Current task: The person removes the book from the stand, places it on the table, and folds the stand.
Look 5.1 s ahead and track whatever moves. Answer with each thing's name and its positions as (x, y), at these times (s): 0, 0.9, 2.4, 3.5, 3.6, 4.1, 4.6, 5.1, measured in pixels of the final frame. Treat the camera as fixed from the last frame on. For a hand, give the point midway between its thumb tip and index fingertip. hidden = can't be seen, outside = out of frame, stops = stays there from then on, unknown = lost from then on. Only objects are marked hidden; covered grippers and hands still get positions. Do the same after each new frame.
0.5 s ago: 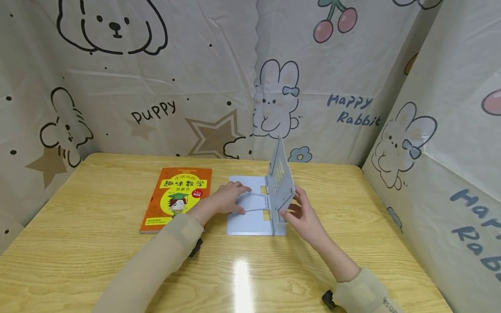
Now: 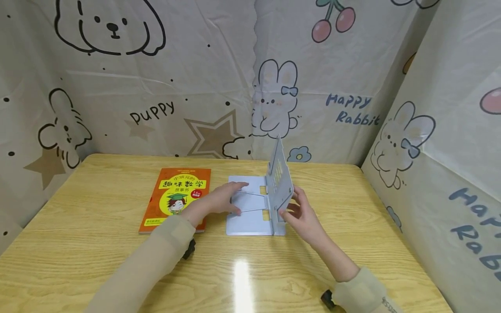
light blue folding book stand: (270, 197) (269, 196) (257, 192) (254, 194) (253, 194) (252, 195) stops
left hand: (245, 197) (238, 177) (254, 174) (238, 180) (237, 181) (231, 185) (227, 188) (224, 191)
right hand: (282, 196) (278, 197) (259, 201) (267, 197) stops

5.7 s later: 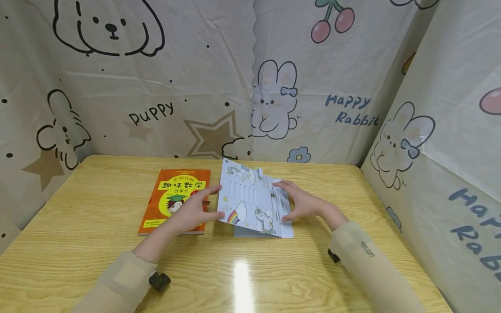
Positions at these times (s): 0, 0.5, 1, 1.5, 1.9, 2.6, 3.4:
left hand: (224, 198) (221, 203) (219, 211) (219, 213) (219, 214) (240, 209) (250, 209)
right hand: (276, 200) (277, 200) (276, 201) (273, 203) (272, 204) (272, 205) (258, 185)

